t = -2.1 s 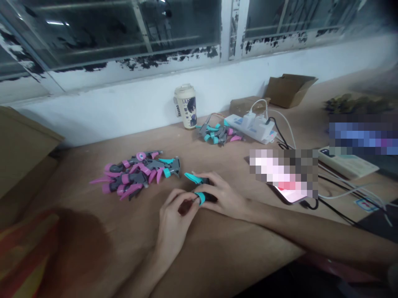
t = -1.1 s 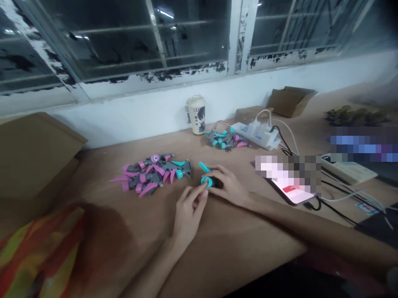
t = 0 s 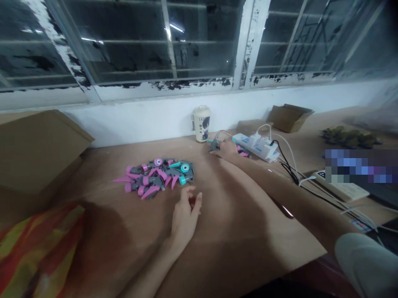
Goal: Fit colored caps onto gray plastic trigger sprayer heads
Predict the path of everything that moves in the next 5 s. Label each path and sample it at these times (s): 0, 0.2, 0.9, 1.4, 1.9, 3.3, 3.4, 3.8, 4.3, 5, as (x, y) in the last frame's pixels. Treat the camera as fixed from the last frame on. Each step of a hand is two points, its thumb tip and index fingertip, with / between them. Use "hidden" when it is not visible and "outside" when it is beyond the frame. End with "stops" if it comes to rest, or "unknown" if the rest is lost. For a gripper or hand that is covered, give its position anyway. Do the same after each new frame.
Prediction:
gray trigger sprayer with teal cap: (215, 146) (215, 145) (213, 192) (210, 194) (210, 194) (217, 187) (217, 188) (213, 193) (211, 197) (215, 198)
white round gasket: hidden hidden hidden hidden hidden (203, 194) (208, 196) (211, 196) stops
left hand: (200, 196)/(197, 191) (200, 197)/(196, 191) (207, 203)/(207, 194) (206, 203)/(208, 194) (206, 203)/(209, 193) (200, 198)/(202, 201) (204, 199)/(206, 203) (207, 200)/(207, 203) (211, 202)/(206, 207) (208, 199)/(209, 199)
right hand: (211, 151)/(218, 147) (209, 152)/(215, 150) (211, 192)/(209, 195) (212, 196)/(212, 199) (212, 198)/(210, 198) (223, 185)/(226, 176) (223, 185)/(224, 176) (217, 189)/(211, 189) (216, 193)/(212, 195) (214, 213)/(204, 198)

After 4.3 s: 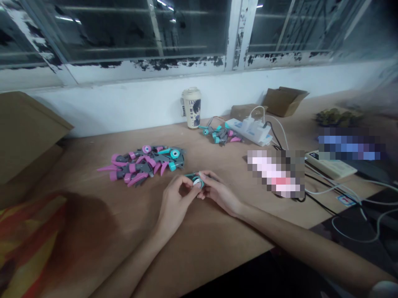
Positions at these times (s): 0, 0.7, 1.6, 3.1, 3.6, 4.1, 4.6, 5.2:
gray trigger sprayer with teal cap: (198, 180) (203, 182) (203, 182) (204, 179) (205, 180) (203, 184) (203, 183) (204, 164)
white round gasket: (197, 182) (198, 183) (201, 185) (202, 184) (202, 185) (202, 188) (202, 188) (200, 166)
left hand: (198, 185)/(194, 191) (195, 183)/(196, 183) (198, 187)/(199, 187) (201, 190)/(204, 192) (202, 193)/(202, 191) (202, 195)/(202, 187) (204, 194)/(203, 191) (185, 181)/(185, 183)
right hand: (203, 176)/(199, 179) (201, 196)/(191, 183) (201, 192)/(200, 185) (202, 188)/(202, 184) (203, 190)/(202, 185) (204, 192)/(203, 188) (204, 192)/(204, 189) (200, 170)/(200, 164)

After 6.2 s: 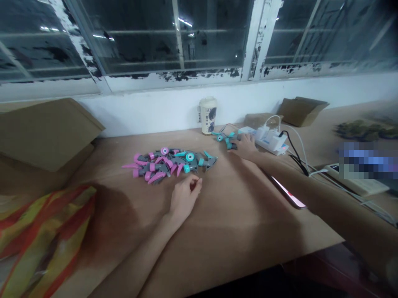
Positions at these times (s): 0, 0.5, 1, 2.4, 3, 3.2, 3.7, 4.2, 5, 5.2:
gray trigger sprayer with teal cap: hidden hidden (239, 136) (217, 186) (217, 186) (218, 183) stops
left hand: (200, 182)/(200, 187) (201, 182)/(201, 188) (204, 182)/(202, 187) (217, 194)/(216, 193) (215, 192)/(215, 193) (213, 186)/(211, 184) (214, 191)/(217, 185) (213, 190)/(216, 187) (212, 186)/(216, 189) (210, 188)/(216, 187)
right hand: (227, 151)/(230, 143) (224, 154)/(228, 149) (234, 139)/(233, 141) (216, 196)/(210, 190) (214, 196)/(213, 191) (214, 194)/(214, 185) (218, 192)/(216, 183) (217, 192)/(215, 183) stops

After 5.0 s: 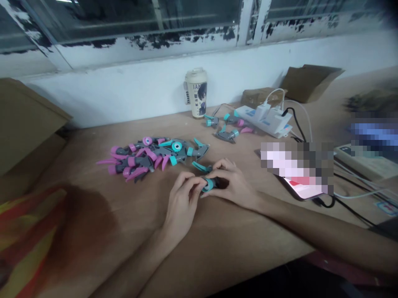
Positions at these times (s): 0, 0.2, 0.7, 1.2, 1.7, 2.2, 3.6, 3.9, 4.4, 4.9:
white round gasket: (206, 182) (206, 182) (207, 186) (207, 187) hidden hidden (181, 177) (204, 181) (208, 185) (206, 190)
left hand: (199, 184)/(205, 186) (197, 186)/(205, 183) (198, 185)/(206, 187) (198, 183)/(203, 185) (203, 190)/(207, 189) (205, 191)/(206, 191) (177, 180)/(183, 179) (198, 189)/(203, 186) (203, 189)/(205, 186) (205, 193)/(204, 192)

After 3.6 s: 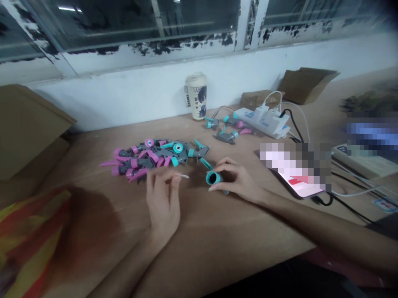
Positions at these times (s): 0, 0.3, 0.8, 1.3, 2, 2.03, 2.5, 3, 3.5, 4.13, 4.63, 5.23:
gray trigger sprayer with teal cap: (215, 175) (213, 179) (213, 180) (213, 182) (214, 181) (215, 181) (215, 179) (213, 180) (201, 150) (197, 151) stops
white round gasket: (184, 176) (206, 180) (210, 184) (208, 189) hidden hidden hidden (208, 185) (196, 152) hidden hidden hidden
gray trigger sprayer with teal cap: (226, 136) (226, 136) (226, 136) (226, 136) (226, 136) (226, 136) (226, 136) (226, 136) (226, 136) (222, 131) (225, 137) (231, 146)
left hand: (180, 179)/(186, 178) (200, 188)/(205, 185) (205, 188)/(207, 185) (206, 192)/(206, 191) (206, 189)/(208, 189) (206, 189)/(208, 189) (205, 188)/(209, 195) (201, 185)/(208, 184) (186, 178)/(201, 184) (192, 182)/(205, 192) (196, 184)/(206, 193) (198, 185)/(208, 194)
right hand: (210, 194)/(209, 178) (208, 199)/(207, 180) (209, 197)/(207, 180) (208, 200)/(205, 183) (208, 199)/(206, 183) (208, 199)/(206, 183) (209, 194)/(207, 179) (208, 194)/(206, 180) (193, 159)/(193, 146) (219, 129)/(222, 124) (223, 133)/(234, 133) (227, 136)/(229, 138)

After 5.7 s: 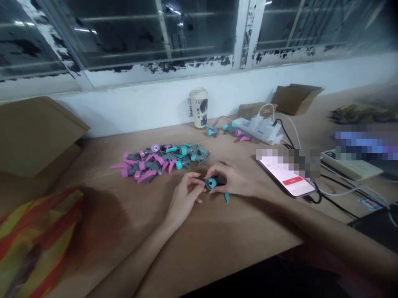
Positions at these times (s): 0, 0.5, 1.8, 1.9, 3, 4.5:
left hand: (204, 184)/(202, 176) (209, 193)/(207, 184) (208, 193)/(208, 185) (208, 193)/(208, 189) (208, 186)/(206, 188) (209, 187)/(212, 194)
right hand: (211, 192)/(208, 180) (208, 199)/(208, 186) (213, 193)/(210, 190) (214, 192)/(211, 190) (209, 195)/(219, 184) (210, 196)/(224, 191)

